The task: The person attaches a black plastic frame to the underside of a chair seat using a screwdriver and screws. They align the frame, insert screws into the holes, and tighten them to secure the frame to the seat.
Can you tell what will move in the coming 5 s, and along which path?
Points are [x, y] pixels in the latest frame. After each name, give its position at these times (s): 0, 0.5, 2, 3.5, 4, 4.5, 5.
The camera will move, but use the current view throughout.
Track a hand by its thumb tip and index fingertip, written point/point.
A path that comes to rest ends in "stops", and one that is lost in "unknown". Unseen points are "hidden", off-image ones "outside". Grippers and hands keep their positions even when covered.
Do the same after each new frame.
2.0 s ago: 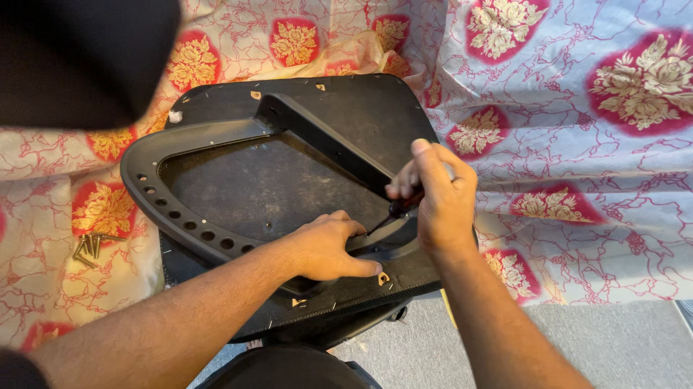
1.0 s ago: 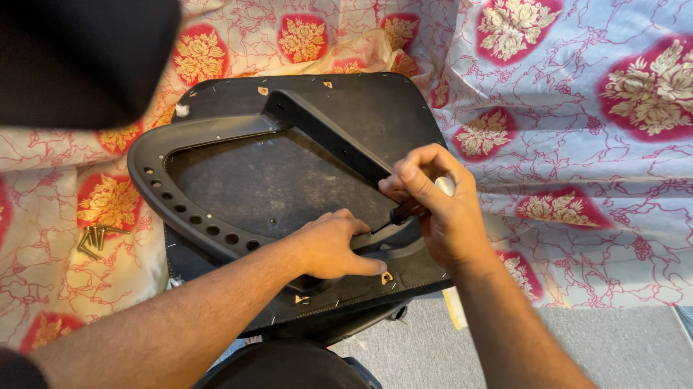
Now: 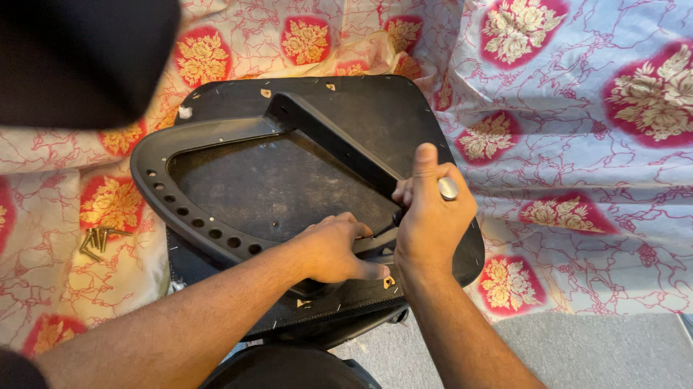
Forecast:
black plastic armrest frame: [341, 146] [345, 149] [333, 165] [333, 166] stops
screwdriver with silver cap: [405, 216] [427, 215] [450, 234] [431, 236] [429, 235] [444, 233] [468, 270]
left hand: [386, 278]/[364, 232] [386, 282]/[366, 234] [357, 304]/[368, 247] [363, 304]/[370, 245] [364, 305]/[372, 248] [365, 307]/[370, 246] [373, 303]/[363, 247]
right hand: [430, 153]/[420, 191] [483, 152]/[461, 181] [515, 179]/[489, 212] [432, 203]/[432, 225] [441, 193]/[437, 211] [492, 176]/[474, 210] [527, 224]/[512, 265]

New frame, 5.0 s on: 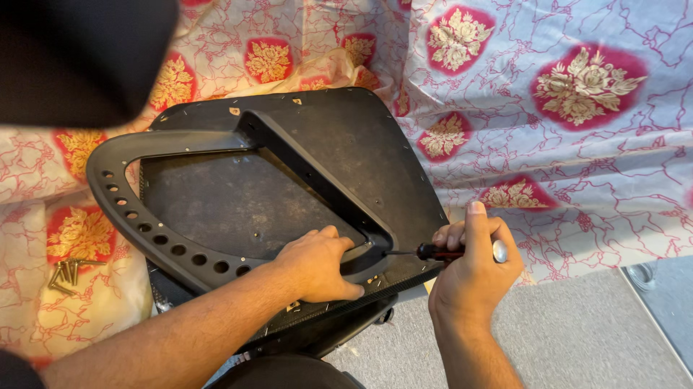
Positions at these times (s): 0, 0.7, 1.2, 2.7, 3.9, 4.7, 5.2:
black plastic armrest frame: [312, 175] [319, 171] [317, 170] [308, 168] [360, 182] outside outside
screwdriver with silver cap: [435, 252] [396, 288] [432, 325] [401, 339] [509, 315] outside outside
left hand: [357, 296]/[344, 246] [354, 293]/[339, 243] [344, 295]/[339, 245] [361, 289]/[353, 237] [401, 307]/[400, 229] unknown
right hand: [481, 205]/[471, 242] [385, 247]/[385, 284] [414, 277]/[409, 321] [377, 290]/[369, 327] [479, 279]/[482, 315] [466, 385]/outside outside

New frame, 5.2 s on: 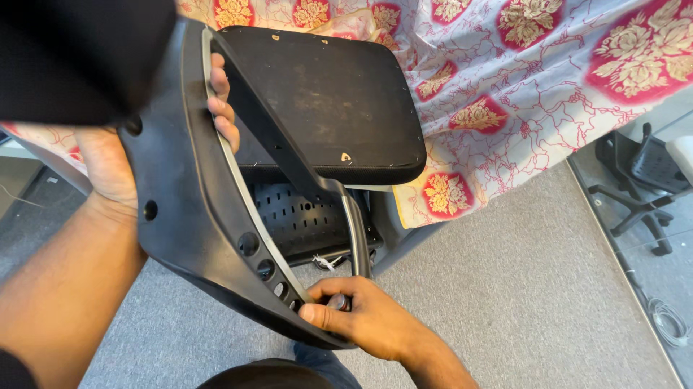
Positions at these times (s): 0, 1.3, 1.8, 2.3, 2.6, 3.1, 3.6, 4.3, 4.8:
black plastic armrest frame: [271, 135] [265, 152] [257, 181] [276, 184] [277, 177] [273, 172] [266, 174] stops
screwdriver with silver cap: [340, 305] [395, 297] [388, 244] [374, 232] [376, 214] [365, 197] [359, 201] stops
left hand: [84, 61]/[211, 61] [46, 141]/[165, 118] [124, 152]/[149, 165] [203, 141]/[200, 163] [196, 146]/[196, 170] [189, 140]/[188, 159] stops
right hand: [300, 314]/[302, 310] [358, 249]/[369, 230] [356, 244]/[372, 229] [347, 235]/[361, 227] [350, 215]/[362, 207] [343, 202]/[361, 173] [335, 204]/[348, 181] [334, 200]/[347, 175] [333, 193]/[347, 170]

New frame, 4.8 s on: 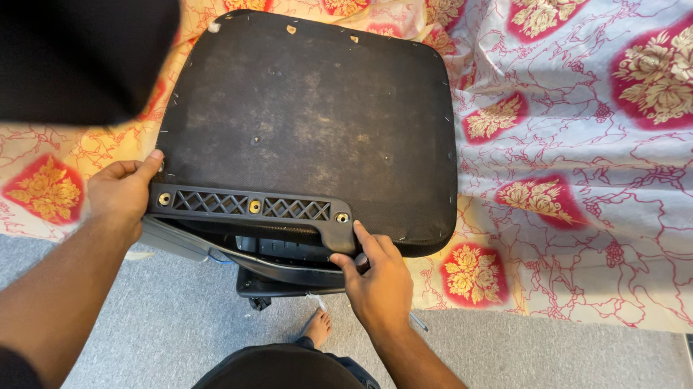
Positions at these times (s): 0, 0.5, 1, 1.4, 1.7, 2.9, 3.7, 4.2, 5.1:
black plastic armrest frame: [249, 205] [249, 211] [248, 208] [245, 206] [243, 209] [253, 247] [240, 209] stops
screwdriver with silver cap: [366, 266] [363, 256] [361, 253] [356, 253] [364, 273] [365, 284] stops
brass screw: hidden hidden hidden hidden [129, 97] hidden [344, 219] stops
left hand: [156, 154]/[154, 169] [150, 156]/[154, 169] [123, 121]/[125, 117] [129, 122]/[128, 119] [149, 92]/[147, 90] [342, 229]/[341, 219] [342, 227]/[341, 217] [342, 224]/[347, 212] [345, 224]/[343, 217]
right hand: [331, 258]/[357, 223] [326, 260]/[356, 217] [320, 256]/[354, 209] stops

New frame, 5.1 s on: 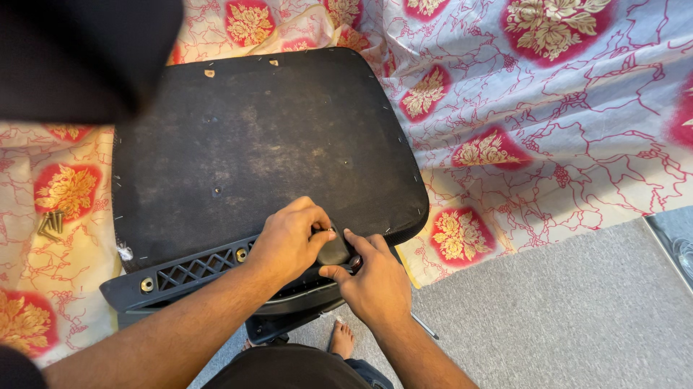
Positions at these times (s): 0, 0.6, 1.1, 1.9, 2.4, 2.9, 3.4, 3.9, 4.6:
screwdriver with silver cap: [370, 278] [372, 277] [372, 278] [371, 278] [366, 271] [361, 263] [359, 262] [362, 259] [261, 289]
left hand: [333, 236]/[328, 230] [334, 239]/[326, 230] [331, 234]/[334, 225] [328, 238]/[328, 234] [228, 270]/[216, 220] [184, 301]/[173, 258] [172, 303]/[152, 259] stops
right hand: [317, 275]/[348, 231] [318, 274]/[347, 230] [317, 275]/[349, 230] [318, 275]/[348, 230] [321, 273]/[348, 229] [321, 275]/[351, 233] [322, 272]/[350, 230] [323, 271]/[352, 230] [201, 298]/[203, 250]

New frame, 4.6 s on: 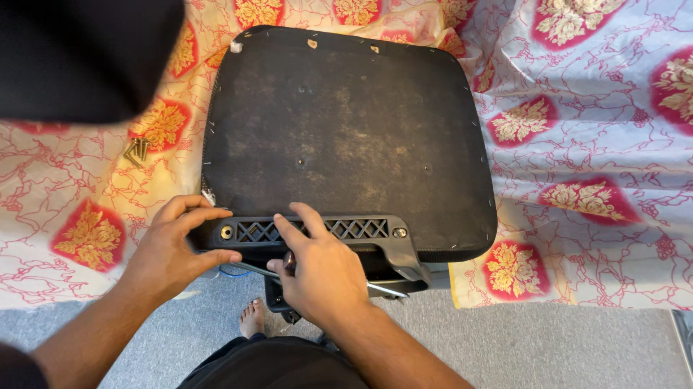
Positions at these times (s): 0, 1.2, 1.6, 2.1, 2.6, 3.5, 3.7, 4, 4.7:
screwdriver with silver cap: [330, 276] [335, 266] [336, 265] [331, 265] [382, 262] stops
brass screw: hidden hidden hidden [268, 214] [275, 214] [321, 234] stops
left hand: [238, 263]/[227, 217] [143, 163]/[111, 158] [143, 162]/[125, 147] [272, 217]/[276, 196] [277, 218]/[281, 201] [317, 239]/[323, 228] [318, 243]/[320, 229] stops
right hand: [274, 269]/[282, 223] [280, 252]/[284, 220] [280, 251]/[287, 215] [281, 253]/[295, 200] [328, 249]/[343, 220] stops

